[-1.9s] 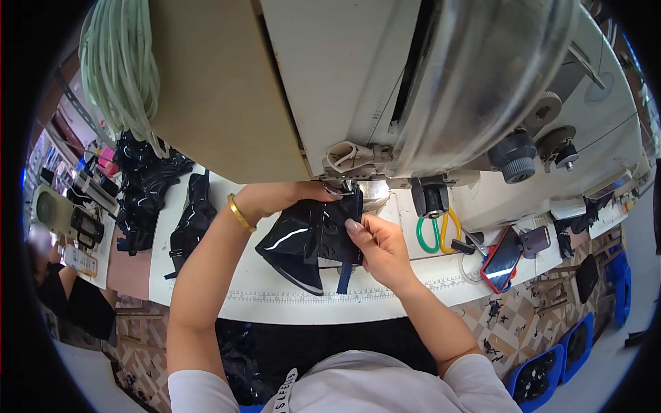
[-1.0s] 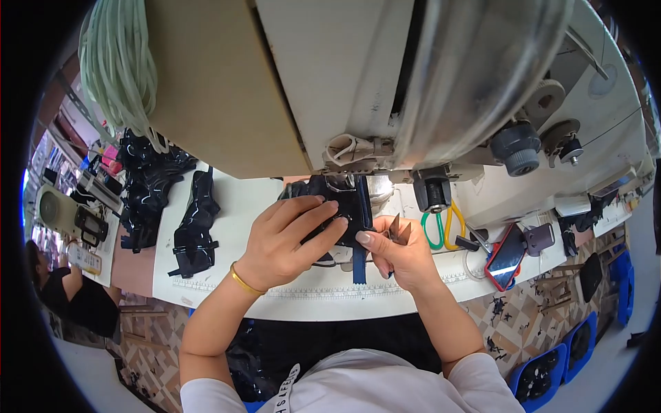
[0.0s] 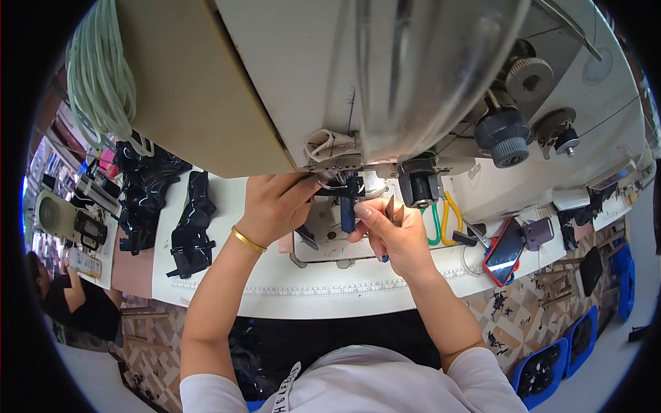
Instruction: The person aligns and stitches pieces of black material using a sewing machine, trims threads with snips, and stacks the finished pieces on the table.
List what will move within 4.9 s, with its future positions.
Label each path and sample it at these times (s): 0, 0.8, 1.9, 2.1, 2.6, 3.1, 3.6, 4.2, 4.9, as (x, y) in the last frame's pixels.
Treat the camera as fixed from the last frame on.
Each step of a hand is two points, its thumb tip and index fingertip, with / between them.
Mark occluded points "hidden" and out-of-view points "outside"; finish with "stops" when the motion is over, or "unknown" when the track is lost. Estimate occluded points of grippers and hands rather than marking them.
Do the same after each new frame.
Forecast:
glossy black garment piece with navy lining: (333, 192) (293, 260) (364, 233) (361, 222) (358, 222) (356, 198) (363, 190) (367, 187) (358, 188)
thread snips with blue handle: (393, 220) (356, 274) hidden hidden (451, 275) (369, 242) hidden hidden hidden
left hand: (302, 189)/(317, 179) (240, 234)/(232, 207) (331, 203)/(305, 202) (332, 182)/(328, 174) (327, 181)/(330, 183) (337, 218)/(337, 216) (327, 207)/(338, 192) (331, 208)/(340, 194) (328, 208)/(335, 200)
right hand: (362, 207)/(357, 219) (326, 278)/(332, 270) (440, 202)/(422, 199) (452, 179)/(427, 179) (418, 254)/(432, 215) (382, 238)/(371, 194) (400, 206)/(363, 174) (432, 208)/(411, 175) (398, 210)/(387, 202)

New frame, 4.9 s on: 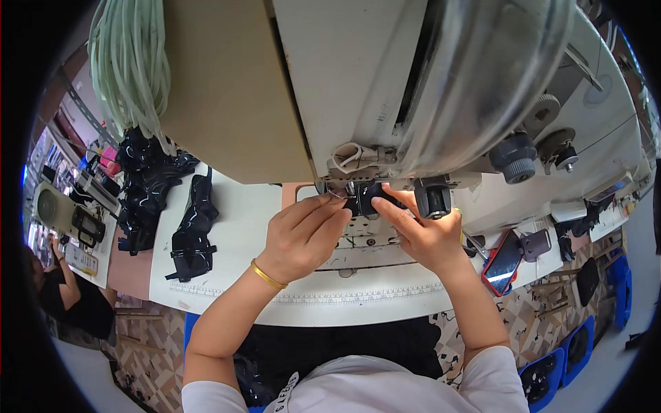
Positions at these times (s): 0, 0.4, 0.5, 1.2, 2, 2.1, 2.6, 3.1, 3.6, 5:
glossy black garment piece with navy lining: (366, 198) (360, 192) (357, 188) (268, 117) (267, 143) (267, 143) (267, 143) (267, 143) hidden hidden
glossy black garment piece with navy lining: (194, 227) (194, 227) (194, 227) (194, 227) (194, 227) (194, 227) (200, 227) (275, 278) (313, 264) (335, 236)
thread snips with blue handle: hidden hidden hidden hidden hidden hidden hidden (321, 261) (386, 237) (391, 223)
left hand: (337, 217)/(345, 209) (335, 204)/(340, 199) (333, 198)/(336, 196) (300, 160)/(300, 131) (234, 192)/(216, 166) (206, 206)/(187, 183) (204, 228)/(182, 209) (276, 265)/(247, 209) (335, 199)/(338, 181) (333, 245)/(349, 223)
right hand: (403, 221)/(393, 212) (407, 206)/(380, 191) (409, 206)/(400, 203) (414, 160)/(411, 145) (414, 186)/(414, 171) (427, 220)/(425, 208) (376, 270)/(372, 262) (292, 272)/(298, 265) (357, 233)/(369, 246) (364, 219)/(356, 235)

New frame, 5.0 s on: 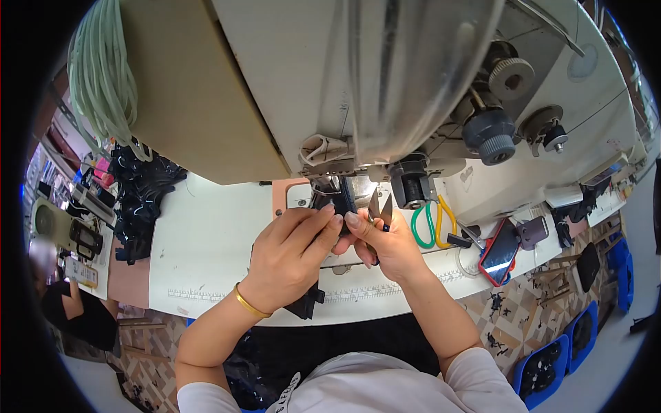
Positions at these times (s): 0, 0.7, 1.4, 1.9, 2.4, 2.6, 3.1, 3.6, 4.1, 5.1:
glossy black garment piece with navy lining: (322, 232) (328, 244) (329, 253) (331, 254) (357, 255) (358, 257) (284, 252) (297, 233) (301, 225) (339, 259)
thread snips with blue handle: (379, 217) (384, 219) (371, 225) (374, 231) (380, 220) (389, 218) (386, 217) (374, 237) (392, 236) (382, 222)
left hand: (320, 242)/(335, 219) (330, 222)/(334, 209) (323, 212)/(328, 204) (330, 213)/(333, 206) (332, 212)/(338, 202) (334, 222)/(341, 207) (316, 222)/(335, 210) (315, 209)/(329, 202) (303, 182)/(307, 159) (322, 196)/(327, 177)
right hand: (351, 214)/(344, 231) (358, 209)/(342, 223) (343, 218)/(347, 209) (346, 223)/(344, 212) (353, 210)/(345, 218) (357, 209)/(347, 218) (351, 206)/(343, 222) (369, 222)/(356, 200) (378, 220)/(372, 191) (347, 220)/(350, 231)

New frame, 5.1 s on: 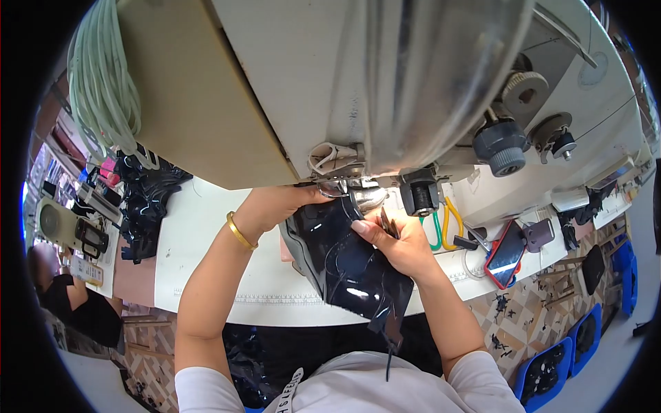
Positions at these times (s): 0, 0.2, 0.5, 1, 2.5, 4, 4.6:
glossy black garment piece with navy lining: (346, 263) (347, 259) (353, 261) (354, 265) (332, 256) (359, 227) (354, 212)
left hand: (329, 199)/(334, 180) (321, 192)/(327, 179) (323, 245)/(318, 196) (325, 258)/(348, 215) (311, 235)/(330, 199) (336, 200)/(347, 189) (336, 217)/(314, 196)
right hand: (354, 223)/(357, 234) (351, 222)/(358, 229) (360, 220)/(367, 228) (372, 221)/(357, 224) (361, 233)/(359, 230) (397, 195)/(397, 181) (418, 199)/(421, 175)

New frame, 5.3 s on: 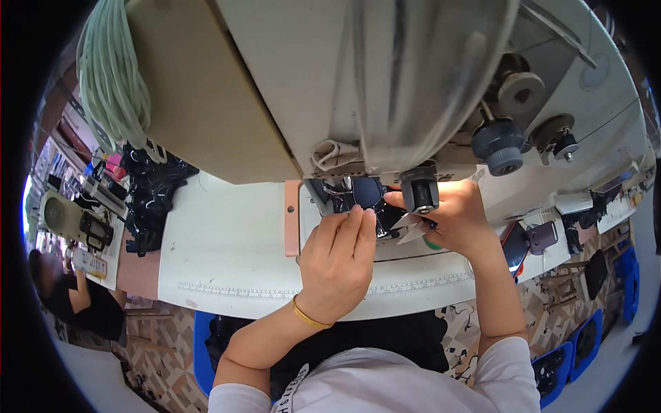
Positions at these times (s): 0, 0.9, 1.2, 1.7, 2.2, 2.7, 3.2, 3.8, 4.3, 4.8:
glossy black garment piece with navy lining: (368, 204) (368, 198) (370, 204) (369, 207) (379, 221) (383, 221) (364, 231) (360, 218) (360, 210) (359, 205)
thread snips with blue handle: (417, 228) (401, 231) (426, 231) (433, 217) (439, 203) (445, 190) (433, 213) (422, 219) (409, 194) (415, 219)
left hand: (361, 239)/(368, 213) (347, 226)/(362, 199) (357, 268)/(357, 253) (351, 209)/(362, 215) (343, 200)/(345, 213) (354, 203)/(353, 222) (338, 190)/(330, 200) (346, 224)/(326, 195) (346, 245)/(368, 216) (320, 238)/(356, 216)
right hand: (412, 212)/(394, 199) (407, 211)/(393, 190) (408, 215)/(410, 189) (406, 177)/(407, 165) (416, 192)/(401, 190) (410, 191)/(412, 177) (394, 204)/(406, 193) (389, 201)/(402, 189) (428, 201)/(419, 184) (420, 210)/(408, 200)

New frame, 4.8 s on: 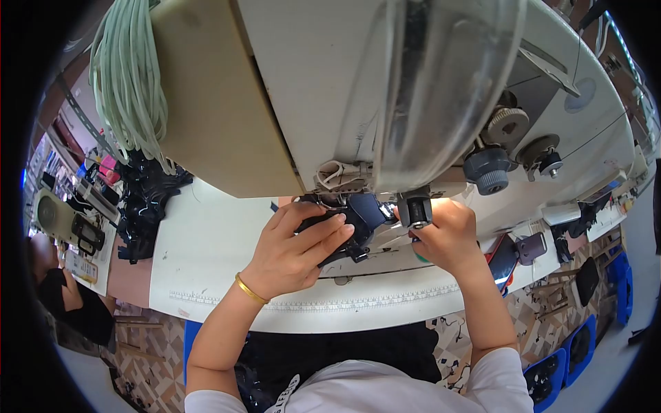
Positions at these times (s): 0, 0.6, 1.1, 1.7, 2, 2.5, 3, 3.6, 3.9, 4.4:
glossy black garment piece with navy lining: (353, 219) (352, 214) (353, 215) (349, 208) (354, 207) (354, 207) (350, 203) (343, 200) (323, 216) (319, 216)
thread snips with blue handle: (407, 232) (399, 246) (396, 249) (390, 256) (376, 254) (375, 257) (376, 245) (379, 224) (381, 223) hidden
left hand: (316, 251)/(351, 230) (324, 239)/(343, 221) (328, 239)/(346, 219) (335, 236)/(350, 226) (332, 223)/(340, 217) (325, 227)/(338, 217) (321, 224)/(333, 215) (326, 216)/(335, 211) (315, 216)/(320, 206) (306, 216)/(317, 205)
right hand: (412, 225)/(401, 214) (404, 232)/(396, 222) (398, 227)/(391, 222) (400, 235)/(385, 227) (389, 235)/(383, 232) (392, 230)/(366, 221) (388, 219)/(366, 209) (397, 202)/(379, 200) (399, 203)/(379, 199) (416, 210)/(414, 201)

